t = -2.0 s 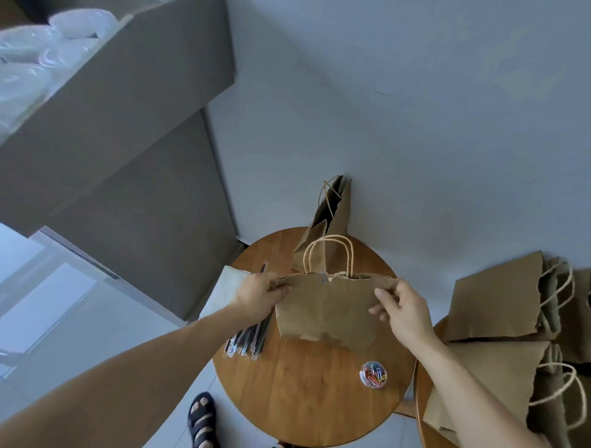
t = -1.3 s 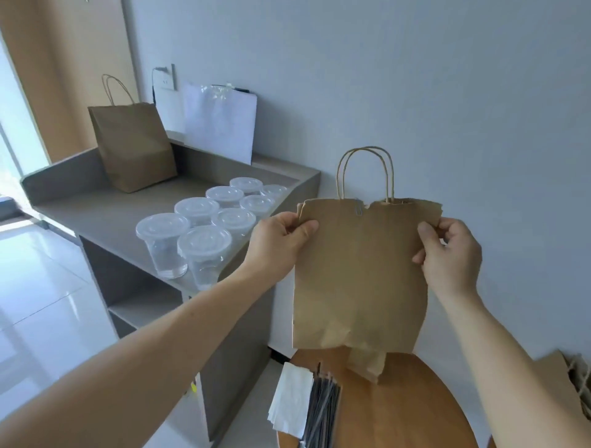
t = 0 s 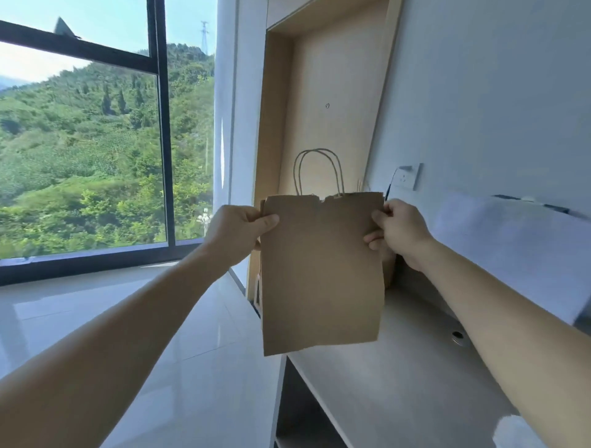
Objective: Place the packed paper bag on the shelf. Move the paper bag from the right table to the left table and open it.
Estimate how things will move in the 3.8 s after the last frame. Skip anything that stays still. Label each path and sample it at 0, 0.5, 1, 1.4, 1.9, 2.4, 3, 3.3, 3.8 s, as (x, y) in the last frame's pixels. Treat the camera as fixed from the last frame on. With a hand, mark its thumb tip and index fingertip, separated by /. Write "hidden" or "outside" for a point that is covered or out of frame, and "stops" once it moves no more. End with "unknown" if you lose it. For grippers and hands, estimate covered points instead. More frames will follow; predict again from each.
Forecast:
brown paper bag with notched top: (321, 272) (293, 265) (303, 268) stops
left hand: (276, 217)/(272, 229) (262, 228)/(258, 242) (279, 229)/(279, 238) (298, 225)/(301, 204) (508, 334)/(493, 299) unknown
right hand: (375, 212)/(374, 216) (331, 217)/(328, 223) (344, 218)/(340, 210) (344, 242)/(351, 226) (547, 366)/(559, 338) unknown

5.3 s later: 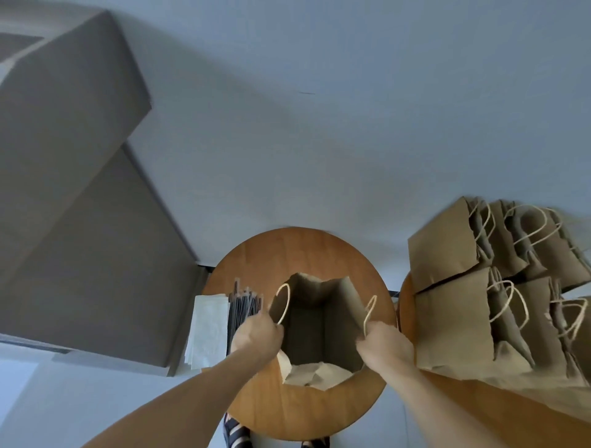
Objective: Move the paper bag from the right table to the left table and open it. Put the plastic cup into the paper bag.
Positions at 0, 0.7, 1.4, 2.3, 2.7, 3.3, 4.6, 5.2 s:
brown paper bag with handles: (319, 333) (306, 341) stops
clear lidded plastic cup: outside outside outside outside hidden (242, 172) (326, 284) (313, 275)
left hand: (274, 320)/(271, 323) (288, 306)/(272, 269) outside outside outside (202, 149)/(192, 104) (284, 319)/(283, 327) (281, 321)/(283, 338)
right hand: (355, 331)/(364, 343) (336, 312)/(343, 279) (45, 111)/(63, 73) outside outside (230, 189)/(228, 97) (318, 297)/(323, 242) (303, 280)/(321, 233)

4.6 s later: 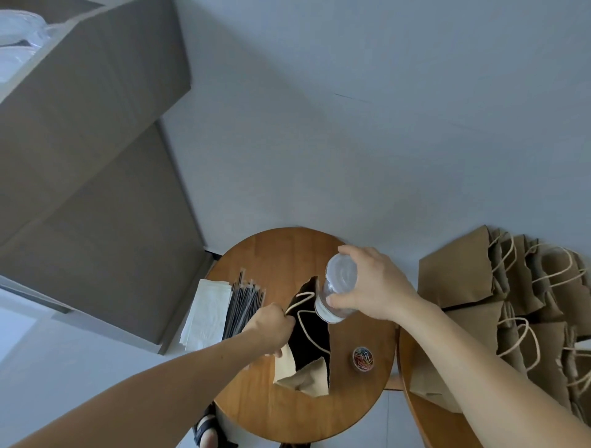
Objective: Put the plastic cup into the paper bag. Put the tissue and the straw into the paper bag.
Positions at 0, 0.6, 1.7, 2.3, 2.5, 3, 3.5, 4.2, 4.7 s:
brown paper bag with handles: (304, 344) (304, 344) (322, 336) (310, 342) (312, 333) stops
clear lidded plastic cup: (336, 288) (325, 277) (300, 345) (312, 341) stops
left hand: (286, 317)/(284, 324) (283, 318)/(282, 335) (275, 329)/(278, 332) (293, 330)/(285, 324) (274, 327)/(278, 299) (202, 273)/(208, 271) (190, 299)/(194, 295) (207, 288)/(207, 298) (208, 296)/(209, 298)
right hand: (326, 299)/(338, 246) (313, 280)/(338, 237) (299, 355)/(304, 322) (314, 304)/(310, 293) (328, 258)/(318, 244) (229, 291)/(233, 292) (217, 317)/(230, 315) (210, 296)/(211, 300) (241, 320)/(245, 333)

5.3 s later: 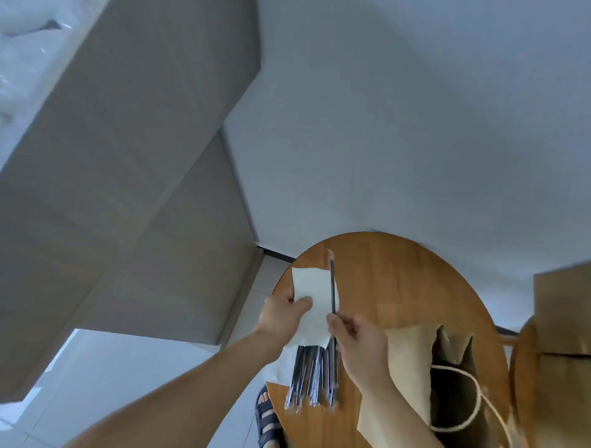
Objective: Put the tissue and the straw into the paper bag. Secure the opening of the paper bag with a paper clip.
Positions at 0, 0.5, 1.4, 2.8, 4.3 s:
brown paper bag with handles: (427, 388) (427, 388) (415, 396) (434, 397) (418, 380)
white paper tissue: (314, 305) (367, 297) (585, 296) (414, 389) hidden
wrapped black straw: (332, 319) (361, 304) (548, 289) (415, 395) hidden
left hand: (308, 298)/(310, 299) (367, 285)/(371, 284) outside/(412, 379) (391, 391)/(393, 413) (445, 372)/(443, 389)
right hand: (329, 315)/(328, 322) (363, 310)/(379, 304) (541, 288)/(549, 291) (407, 387)/(415, 386) (491, 372)/(481, 347)

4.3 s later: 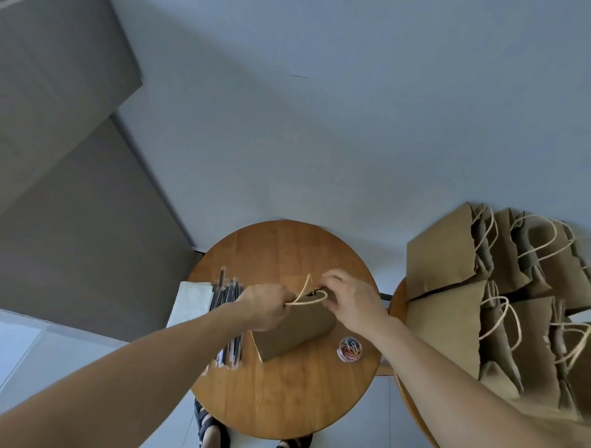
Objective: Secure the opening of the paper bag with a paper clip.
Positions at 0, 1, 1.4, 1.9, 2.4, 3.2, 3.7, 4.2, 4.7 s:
brown paper bag with handles: (294, 325) (316, 301) (314, 303) (318, 306) (308, 310) (300, 313) (299, 312) (297, 307) (297, 307)
small paper clip: hidden hidden hidden (359, 347) (325, 301) (304, 289) (300, 283) (299, 279) (296, 277)
left hand: (288, 300)/(284, 311) (293, 289)/(280, 297) (292, 290)/(281, 303) (297, 290)/(294, 297) (296, 287)/(296, 295) (293, 286)/(293, 293) (291, 288)/(288, 293) (286, 285)/(286, 285) (287, 287)/(289, 286)
right hand: (324, 298)/(319, 281) (352, 345)/(353, 353) (349, 341)/(349, 344) (362, 345)/(366, 347) (329, 304)/(324, 300) (307, 294)/(306, 290) (305, 284)/(300, 276) (302, 281)/(300, 273) (300, 278)/(298, 272)

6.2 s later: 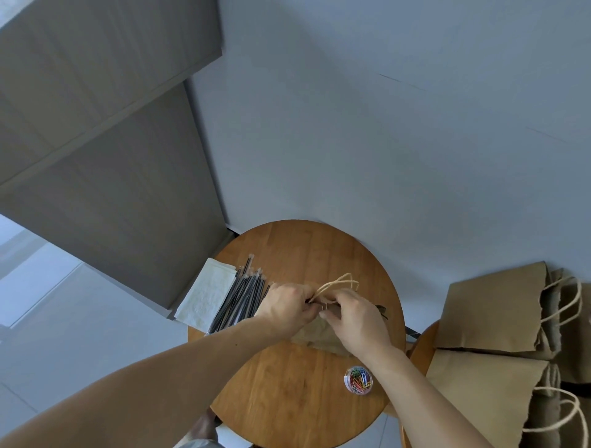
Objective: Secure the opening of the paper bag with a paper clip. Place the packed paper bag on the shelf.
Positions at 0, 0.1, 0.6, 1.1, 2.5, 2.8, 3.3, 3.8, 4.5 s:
brown paper bag with handles: (323, 333) (319, 329) (324, 327) (311, 311) hidden outside outside outside outside
small paper clip: (324, 308) (325, 308) (325, 308) (310, 271) hidden hidden outside outside hidden
left hand: (315, 304)/(313, 307) (307, 306)/(313, 291) (275, 312)/(282, 311) (249, 283)/(263, 282) unknown
right hand: (322, 307)/(323, 297) (333, 308)/(331, 301) (367, 327)/(368, 324) (376, 292)/(371, 294) unknown

